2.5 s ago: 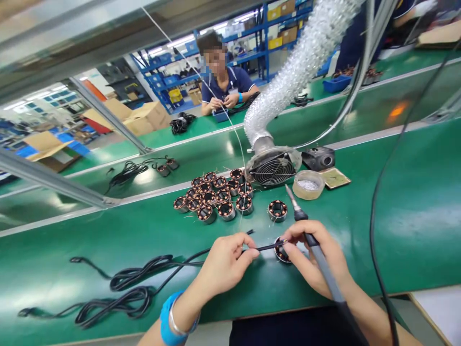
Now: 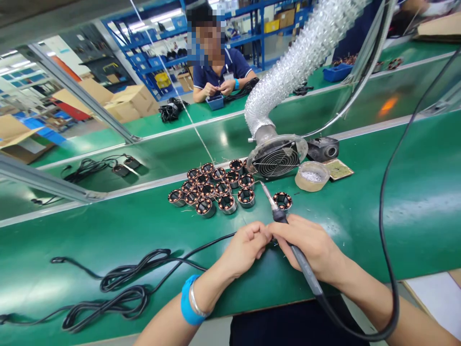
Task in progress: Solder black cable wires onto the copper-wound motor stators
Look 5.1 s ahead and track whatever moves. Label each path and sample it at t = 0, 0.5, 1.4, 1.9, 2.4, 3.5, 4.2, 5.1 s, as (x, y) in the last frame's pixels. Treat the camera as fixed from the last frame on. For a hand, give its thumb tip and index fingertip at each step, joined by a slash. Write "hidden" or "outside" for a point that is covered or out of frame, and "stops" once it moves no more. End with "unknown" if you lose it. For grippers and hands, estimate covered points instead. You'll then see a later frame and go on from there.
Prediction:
soldering iron: (294, 246) (333, 258) (353, 260) (344, 274) (344, 278) (346, 265) (308, 251) (345, 264)
right hand: (283, 235)/(265, 232) (304, 238)/(292, 221) (318, 245)/(309, 238) (312, 256)/(300, 244) (313, 261)/(299, 246) (313, 245)/(302, 227) (286, 236)/(277, 231) (311, 243)/(301, 226)

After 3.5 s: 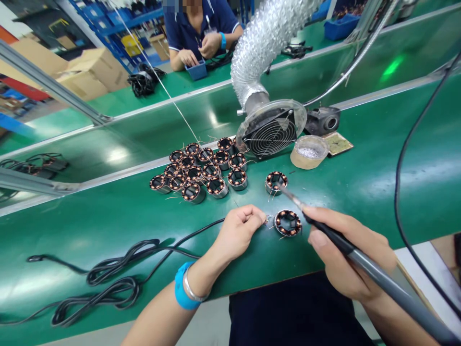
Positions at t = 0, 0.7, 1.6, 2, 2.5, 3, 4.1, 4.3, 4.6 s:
soldering iron: (352, 252) (305, 234) (347, 246) (364, 241) (357, 250) (368, 259) (304, 240) (309, 246) (305, 249)
left hand: (267, 214)/(264, 224) (267, 215)/(259, 227) (264, 216)/(264, 227) (263, 216)/(263, 226) (266, 216)/(264, 228) (266, 216)/(263, 228) (267, 221)/(266, 235) stops
right hand: (312, 229)/(301, 211) (281, 220)/(272, 216) (308, 226)/(299, 209) (324, 231)/(314, 223) (320, 237)/(307, 230) (327, 242)/(314, 234) (282, 221)/(270, 223) (285, 227)/(274, 224) (288, 227)/(273, 224)

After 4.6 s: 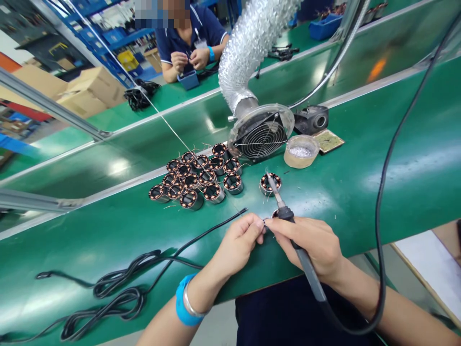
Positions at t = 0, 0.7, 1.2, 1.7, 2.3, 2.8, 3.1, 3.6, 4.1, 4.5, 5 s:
soldering iron: (299, 248) (306, 236) (308, 240) (301, 231) (365, 253) (359, 245) (356, 246) (354, 269) (363, 265) (365, 234) (328, 211)
left hand: (267, 217)/(261, 237) (264, 217)/(263, 231) stops
right hand: (282, 228)/(266, 226) (281, 222)/(278, 216) (284, 226)/(278, 216) (281, 215)/(278, 210) (322, 236)/(307, 221) (322, 232)/(311, 226) (320, 234)/(308, 229) (319, 250)/(303, 242) (325, 246)/(309, 239) (325, 215)/(318, 205) (310, 192)/(306, 180)

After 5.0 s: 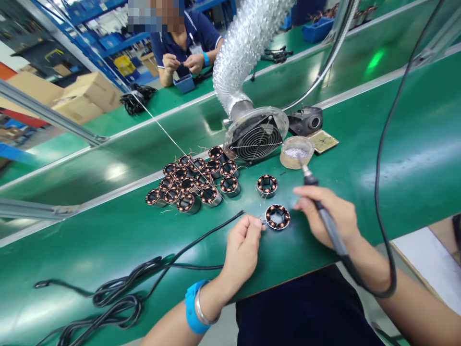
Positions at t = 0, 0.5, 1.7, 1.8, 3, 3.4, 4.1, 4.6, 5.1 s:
soldering iron: (323, 211) (294, 230) (289, 226) (301, 225) (288, 214) (290, 215) (303, 210) (295, 207) (274, 218)
copper-wound motor stator: (277, 217) (277, 216) (279, 219) (282, 221) (283, 252) stops
copper-wound motor stator: (267, 185) (267, 185) (267, 185) (267, 185) (271, 212) (272, 211) (277, 210) (272, 211) (272, 211)
black power cable: (105, 318) (105, 318) (105, 318) (105, 318) (105, 318) (105, 318) (103, 313) (103, 316) (114, 306)
left hand: (260, 217)/(262, 231) (265, 221)/(261, 227) (253, 228)/(258, 222) (245, 205)/(249, 204) (258, 220)/(253, 228) (259, 214)/(261, 224) (234, 223)/(235, 227) (243, 206)/(251, 216) (238, 202)/(242, 213)
right hand: (305, 193)/(301, 181) (274, 220)/(267, 214) (270, 216)/(264, 209) (277, 225)/(275, 212) (273, 222)/(266, 206) (273, 222)/(267, 207) (278, 217)/(275, 199) (263, 212)/(265, 200) (249, 214)/(250, 206)

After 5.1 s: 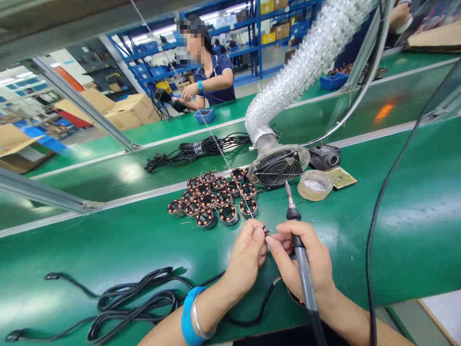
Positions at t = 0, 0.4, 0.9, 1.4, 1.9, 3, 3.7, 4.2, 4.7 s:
soldering iron: (299, 248) (299, 249) (297, 239) (300, 231) (302, 239) (348, 237) (345, 240) (345, 250) (344, 248)
black power cable: (131, 313) (130, 313) (133, 312) (137, 308) (140, 306) (149, 301) stops
left hand: (264, 226)/(263, 237) (266, 229)/(267, 244) (273, 235)/(277, 236) (273, 236)/(268, 245) (277, 231)/(270, 238) (273, 227)/(270, 235) stops
right hand: (272, 239)/(276, 232) (273, 240)/(272, 230) (278, 233)/(265, 231) (281, 225)/(268, 219) (285, 231)/(272, 225) (319, 234)/(311, 227) (316, 237)/(307, 230) (319, 247)/(306, 237) (320, 246)/(306, 236)

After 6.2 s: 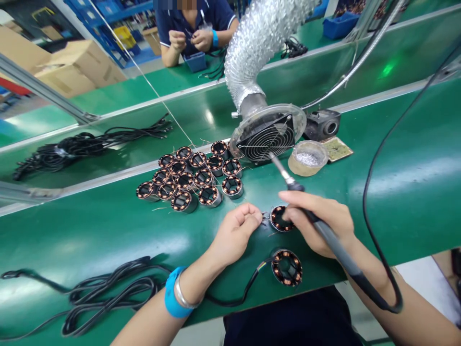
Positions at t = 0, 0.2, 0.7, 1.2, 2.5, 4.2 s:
soldering iron: (317, 223) (298, 226) (294, 220) (293, 223) hidden (296, 221)
copper-wound motor stator: (282, 218) (281, 219) (279, 222) (277, 221) hidden (269, 229)
black power cable: (111, 306) (110, 306) (105, 310) (102, 313) hidden (134, 299)
tied bundle of black cables: (62, 151) (62, 151) (62, 151) (62, 151) (25, 150) outside
left hand: (263, 212)/(258, 223) (265, 213)/(261, 224) (265, 216)/(261, 223) (267, 213)/(259, 221) (113, 149)/(106, 144) (104, 233)/(117, 225)
right hand: (288, 213)/(278, 201) (273, 214)/(262, 213) (276, 211)/(264, 206) (270, 215)/(261, 204) unknown

